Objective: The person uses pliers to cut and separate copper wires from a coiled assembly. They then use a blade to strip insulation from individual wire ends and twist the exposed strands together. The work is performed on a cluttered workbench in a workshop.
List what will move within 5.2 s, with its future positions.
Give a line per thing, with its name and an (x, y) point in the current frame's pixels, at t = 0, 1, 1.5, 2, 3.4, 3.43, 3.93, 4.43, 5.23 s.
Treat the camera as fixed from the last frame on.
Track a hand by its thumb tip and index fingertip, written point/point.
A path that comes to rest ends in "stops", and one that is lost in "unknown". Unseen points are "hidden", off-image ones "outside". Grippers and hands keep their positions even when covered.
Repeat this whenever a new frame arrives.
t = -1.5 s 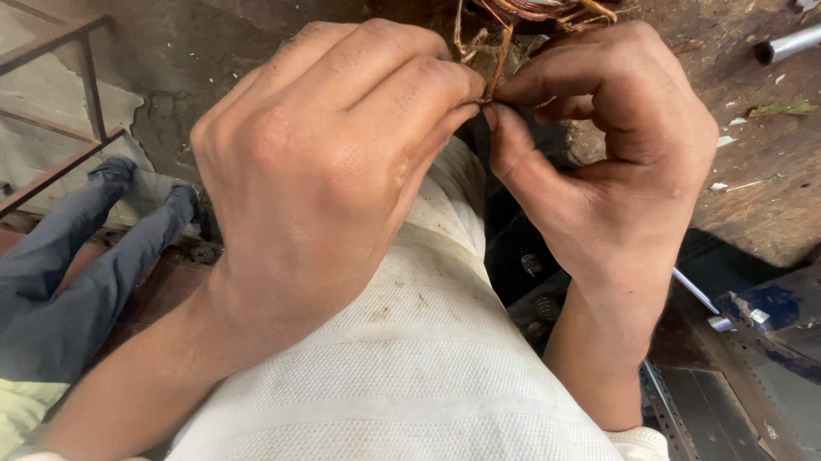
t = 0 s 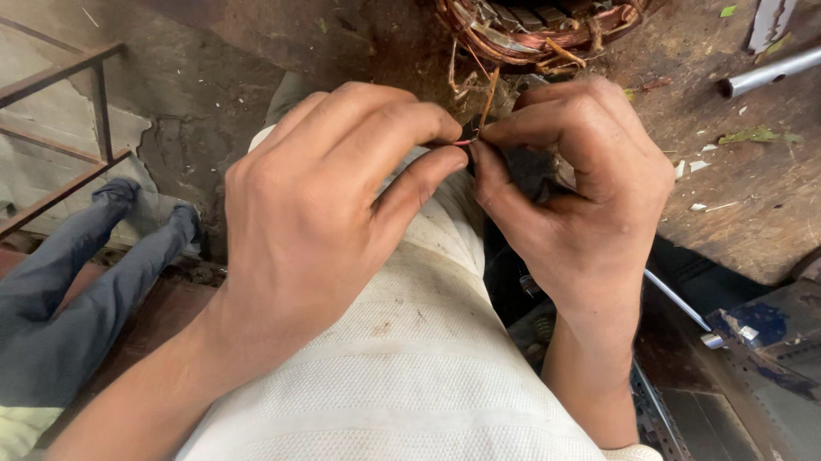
short red insulated wire piece: (462, 143) hidden hidden hidden hidden hidden hidden hidden outside
copper lead wire of the coil: (489, 100) (474, 87) (471, 98) (468, 99) (466, 103) (466, 107) (466, 98) (495, 105) (486, 131)
left hand: (456, 155)/(435, 133) (436, 145)/(441, 107) (435, 159)/(429, 151) (448, 160)/(446, 131) (452, 167)/(451, 145) (451, 165)/(451, 143) (390, 153)/(381, 145) (323, 31)/(294, 8) (446, 131)/(483, 93)
right hand: (484, 151)/(507, 142) (483, 148)/(491, 132) (484, 155)/(505, 163) (474, 157)/(492, 140) (480, 159)/(502, 138) (479, 156)/(501, 138) (485, 148)/(511, 133) (494, 145)/(516, 148) (506, 180)/(542, 189)

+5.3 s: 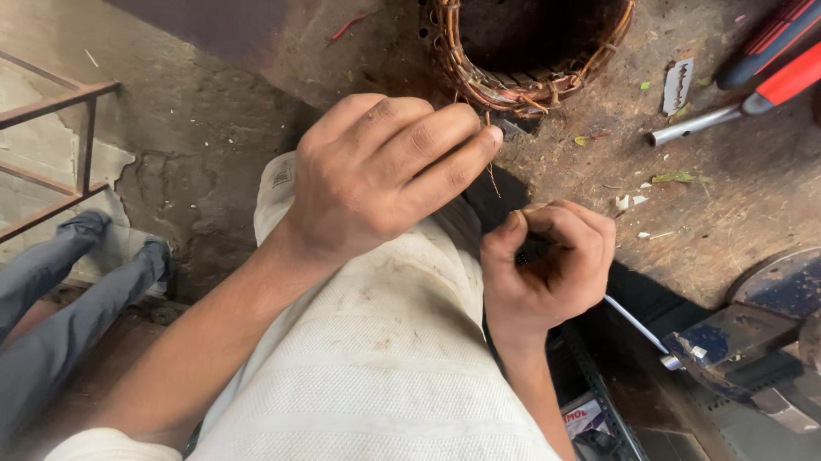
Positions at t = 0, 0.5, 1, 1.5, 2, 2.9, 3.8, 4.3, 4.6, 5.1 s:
razor blade: (677, 85) (677, 85) (677, 85) (677, 85) (677, 85) (677, 85) (677, 85) (677, 85) (677, 85) (698, 62)
copper lead wire of the coil: (491, 160) (503, 158) (511, 187) (511, 193) (516, 208) (515, 206) (497, 165) (502, 144) (478, 126) (499, 112)
left hand: (459, 156)/(495, 133) (453, 150)/(501, 132) (482, 194)/(491, 173) (489, 197)/(499, 175) (487, 184)/(508, 176) (503, 201)/(514, 186) (458, 183)/(476, 169) (510, 181)/(496, 150) (469, 161)/(464, 141) (453, 163)/(443, 155)
right hand: (513, 205)/(540, 209) (491, 182)/(524, 161) (505, 197)/(522, 194) (525, 202)/(529, 197) (516, 207)/(554, 208) (497, 205)/(553, 189) (506, 215)/(523, 213) (494, 200)/(512, 185) (728, 115)/(745, 97) (692, 109)/(717, 81)

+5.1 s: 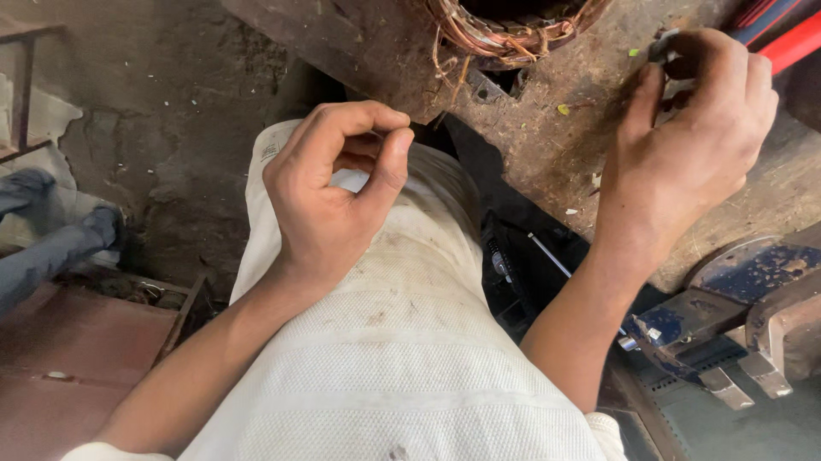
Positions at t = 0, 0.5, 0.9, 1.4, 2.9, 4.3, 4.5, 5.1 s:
razor blade: (663, 46) (625, 56) (611, 63) (448, 124) (387, 78) (399, 98) stops
copper lead wire of the coil: (460, 77) (434, 83) (431, 78) (424, 81) (405, 81) (416, 107) stops
left hand: (408, 134)/(398, 124) (417, 123)/(433, 104) (402, 144)/(394, 113) (406, 115)/(384, 80) (374, 120)/(368, 100) (390, 137)/(396, 110) stops
right hand: (656, 94)/(684, 63) (637, 103)/(671, 58) (645, 95)/(657, 70) (478, 132)/(490, 113) (406, 117)/(424, 101) (445, 113)/(463, 107) (442, 111)/(465, 107) (445, 112)/(469, 93)

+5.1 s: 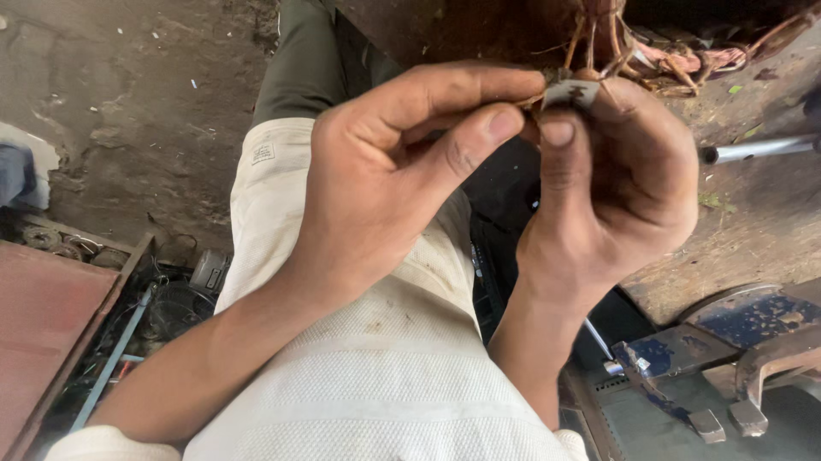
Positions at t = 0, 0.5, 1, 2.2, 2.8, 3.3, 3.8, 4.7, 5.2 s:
razor blade: (571, 93) (521, 105) (514, 131) (501, 115) (516, 149) (532, 98) (502, 120) (551, 70) (493, 109)
copper lead wire of the coil: (535, 97) (555, 62) (550, 78) (537, 61) (536, 84) (543, 62) (542, 55) (572, 37) (545, 55)
left hand: (503, 128)/(514, 94) (491, 133)/(498, 93) (488, 142)/(496, 101) (489, 141)/(495, 100) (480, 152)/(491, 110) (482, 151)/(490, 116) (483, 141)/(494, 98) (510, 117)/(518, 72) (481, 119)/(503, 74)
right hand: (562, 111)/(606, 96) (536, 115)/(561, 103) (531, 113)/(563, 101) (526, 124)/(550, 115) (531, 120)/(552, 110) (542, 104)/(568, 87) (529, 118)/(543, 106) (551, 108)/(582, 102) (510, 123)/(542, 99)

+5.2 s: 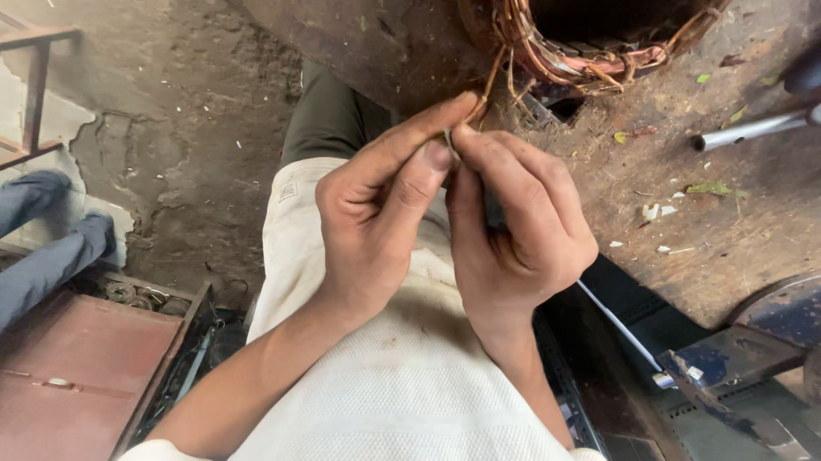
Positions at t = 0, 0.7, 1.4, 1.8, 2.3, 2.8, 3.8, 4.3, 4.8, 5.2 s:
razor blade: (452, 143) (452, 138) (465, 120) (513, 172) (453, 139) (489, 158) (471, 160) (470, 114) (530, 140) (534, 122)
copper lead wire of the coil: (484, 97) (485, 95) (496, 72) (499, 120) (493, 95) (498, 113) (499, 100) (497, 75) (502, 112) (506, 111)
left hand: (441, 153)/(456, 115) (441, 158)/(455, 122) (449, 165)/(461, 125) (471, 191)/(497, 130) (466, 166)/(475, 126) (469, 169)/(483, 131) (465, 169)/(477, 126) (460, 162)/(471, 122) (448, 156)/(480, 128) (479, 144)/(491, 114)
right hand: (471, 152)/(485, 131) (470, 147)/(485, 129) (485, 143)/(503, 124) (516, 176)/(541, 160) (482, 148)/(488, 133) (500, 130)/(510, 122) (485, 142)/(500, 129) (494, 129)/(502, 115) (534, 155)/(540, 149) (535, 135)/(543, 132)

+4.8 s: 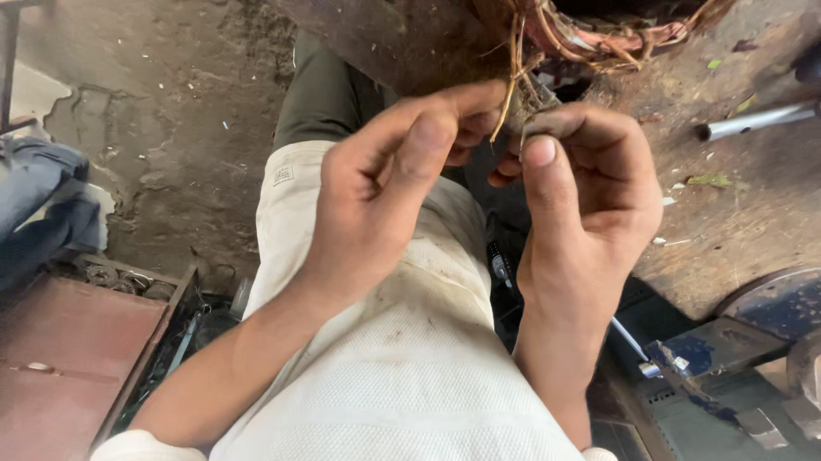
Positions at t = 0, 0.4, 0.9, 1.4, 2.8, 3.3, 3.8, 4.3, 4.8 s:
razor blade: (536, 128) (542, 108) (527, 112) (530, 114) (527, 110) (533, 113) (528, 119) (517, 119) (511, 128)
left hand: (450, 143)/(484, 114) (483, 131)/(496, 100) (482, 138)/(493, 110) (486, 137)/(495, 110) (486, 151)/(489, 105) (490, 143)/(486, 105) (486, 140)/(482, 99) (483, 146)/(480, 98) (480, 152)/(478, 103)
right hand: (541, 144)/(547, 138) (543, 123)/(551, 119) (535, 122)/(539, 124) (532, 122)/(541, 133) (531, 118)/(542, 118) (526, 123)/(541, 124) (520, 127)/(535, 120) (511, 125)/(529, 116) (517, 132)/(529, 125)

